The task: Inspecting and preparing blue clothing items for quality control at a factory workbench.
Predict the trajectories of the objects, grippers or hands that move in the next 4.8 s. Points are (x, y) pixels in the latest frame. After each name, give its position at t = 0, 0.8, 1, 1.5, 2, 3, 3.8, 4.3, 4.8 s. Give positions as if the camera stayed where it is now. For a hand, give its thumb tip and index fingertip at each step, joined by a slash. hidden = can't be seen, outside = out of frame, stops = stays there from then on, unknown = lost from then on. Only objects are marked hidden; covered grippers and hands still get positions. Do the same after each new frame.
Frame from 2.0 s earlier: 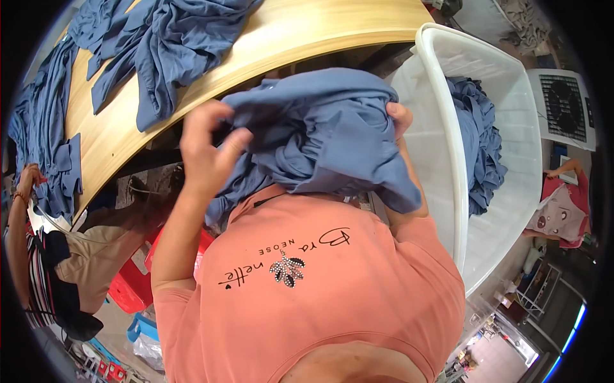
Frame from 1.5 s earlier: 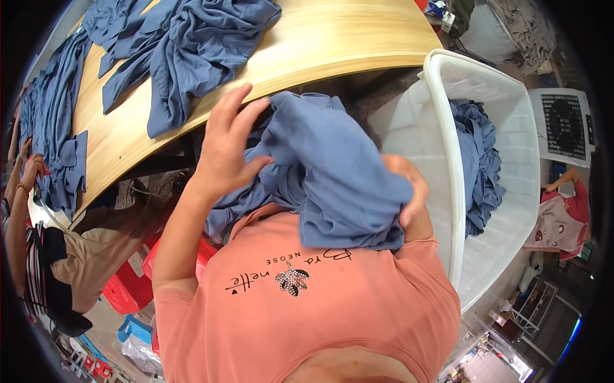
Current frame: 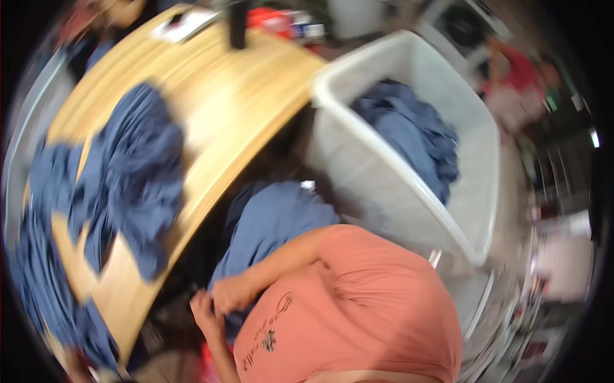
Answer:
blue button-up shirt: (269, 225) (278, 217) (270, 230) (260, 247) (255, 252) (261, 244) (262, 238) (274, 237) (261, 269)
left hand: (218, 301)/(212, 293) (221, 294)/(216, 292) (229, 297)/(226, 296) (227, 289)/(221, 282) (235, 289)/(231, 285) (235, 290)/(235, 287) (234, 290)/(232, 286) (229, 284)/(227, 285) (226, 285)/(223, 283)
right hand: (233, 308)/(233, 307) (225, 289)/(224, 284) (230, 292)/(226, 290) (238, 298)/(235, 301) (237, 289)/(234, 293) (238, 290)/(234, 294) (238, 285)/(236, 281) (236, 270)/(240, 266) (234, 263)/(227, 257)

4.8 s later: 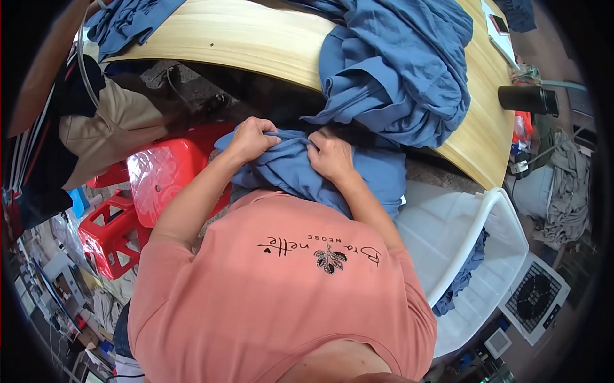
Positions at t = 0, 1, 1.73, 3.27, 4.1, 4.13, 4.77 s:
blue button-up shirt: (312, 174) (320, 180) (348, 169) (356, 166) (355, 170) (351, 171) (323, 177)
left hand: (274, 141)/(273, 137) (280, 144)/(280, 143) (280, 140)/(278, 139) (268, 156)/(273, 152) (266, 149)/(264, 149) (268, 147)/(265, 147) (281, 140)/(276, 134)
right hand: (308, 144)/(311, 133) (291, 157)/(293, 147) (285, 164)/(285, 165) (277, 163)/(279, 161) (279, 154)/(280, 153) (281, 152)/(283, 151) (313, 144)/(312, 140)

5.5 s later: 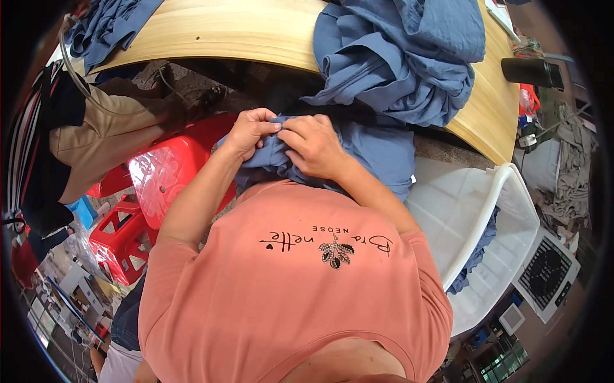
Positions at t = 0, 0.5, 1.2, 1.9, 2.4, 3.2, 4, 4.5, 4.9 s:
blue button-up shirt: (345, 151) (346, 155) (381, 154) (374, 150) (373, 158) (371, 158) (287, 159) stops
blue button-up shirt: (107, 24) (107, 24) (107, 24) (107, 24) (107, 24) outside hidden (445, 181) (454, 220)
left hand: (279, 125)/(278, 123) (276, 135)/(277, 132) (259, 142)/(263, 141) (262, 128)/(264, 126) (272, 144)/(272, 142) outside (476, 112)/(481, 106) (344, 157)/(325, 106) (373, 184)/(383, 171)
right hand: (295, 146)/(286, 132) (290, 149)/(288, 147) (265, 150)/(271, 149) (262, 131)/(258, 125) (280, 147)/(285, 145) (297, 138)/(299, 126) (377, 122)/(369, 116) (426, 117)/(398, 97) (461, 192)/(453, 159)

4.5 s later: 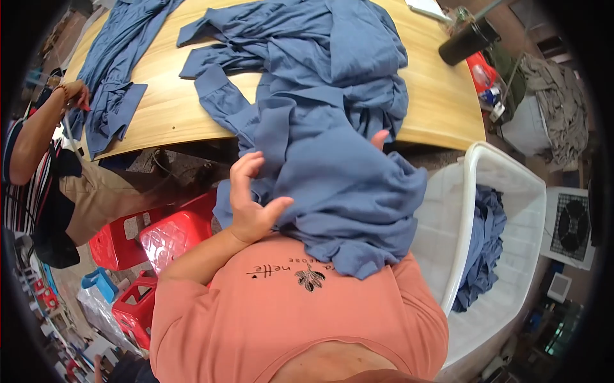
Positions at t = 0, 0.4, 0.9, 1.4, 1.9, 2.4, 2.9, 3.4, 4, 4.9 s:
blue button-up shirt: (331, 182) (356, 196) (278, 183) (292, 187) (306, 193) (302, 192) (290, 199) (293, 201) (310, 199) (322, 198)
left hand: (292, 197)/(265, 162) (324, 212)/(334, 199) (175, 196)/(197, 186) (185, 185)/(184, 174) (270, 200)/(266, 179) (240, 197)/(234, 191) (223, 255)/(220, 256) (220, 246)/(220, 249) (260, 206)/(260, 200) (270, 210)/(276, 207)
right hand: (355, 138)/(326, 132) (410, 188)/(393, 163) (359, 205)/(366, 172) (319, 176)/(321, 174) (323, 197)/(325, 189) (338, 208)/(332, 200) (282, 218)/(265, 201) (257, 237)/(244, 232) (281, 216)/(275, 213) (278, 213)/(275, 211)

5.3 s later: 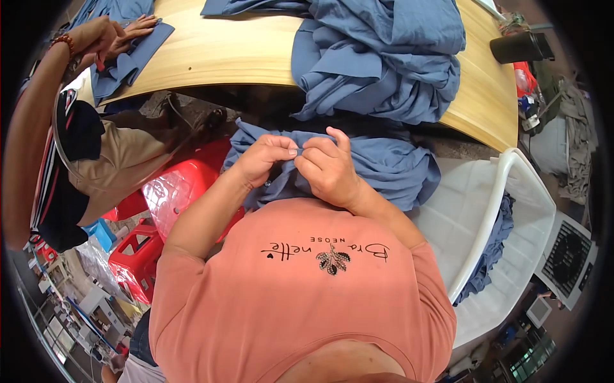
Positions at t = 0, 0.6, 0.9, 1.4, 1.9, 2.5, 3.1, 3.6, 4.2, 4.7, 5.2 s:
blue button-up shirt: (350, 165) (345, 167) (346, 167) (348, 166) (324, 164) (337, 166) stops
left hand: (294, 154)/(295, 157) (294, 163)/(294, 159) (291, 160)/(291, 155) (293, 156)/(297, 152) (279, 178)/(279, 174) (276, 158)/(275, 155) (284, 157)/(284, 154) (286, 157)/(288, 155) (284, 156)/(284, 155) (286, 151)/(287, 155) (287, 160)/(288, 158)
right hand: (306, 166)/(301, 163) (303, 165)/(302, 160) (302, 162)/(305, 158) (309, 150)/(319, 157) (324, 153)/(320, 149) (296, 173)/(293, 169) (300, 167)/(293, 163) (294, 170)/(286, 164) (295, 173)/(291, 170) (297, 165)/(294, 163) (298, 164)/(295, 162)

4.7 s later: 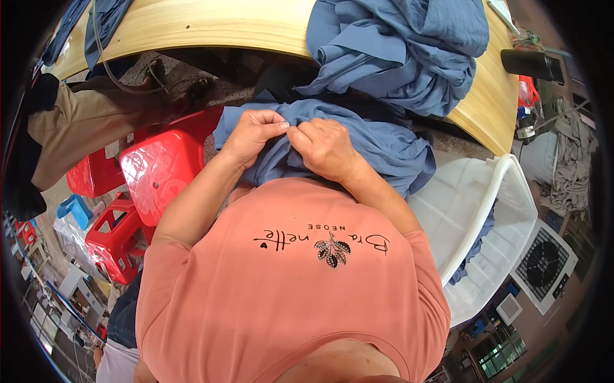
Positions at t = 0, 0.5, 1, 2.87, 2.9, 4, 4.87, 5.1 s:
left hand: (287, 124)/(288, 128) (287, 134)/(288, 131) (288, 137)/(291, 132) (278, 124)/(277, 123) (276, 119)/(275, 118) (260, 136)/(255, 150) (262, 119)/(263, 117) (277, 129)/(276, 128)
right hand: (300, 140)/(297, 138) (300, 139)/(297, 137) (306, 137)/(301, 130) (294, 136)/(289, 133) (293, 142)/(286, 138) (281, 151)/(274, 140) (293, 146)/(288, 142) (286, 151)/(282, 146)

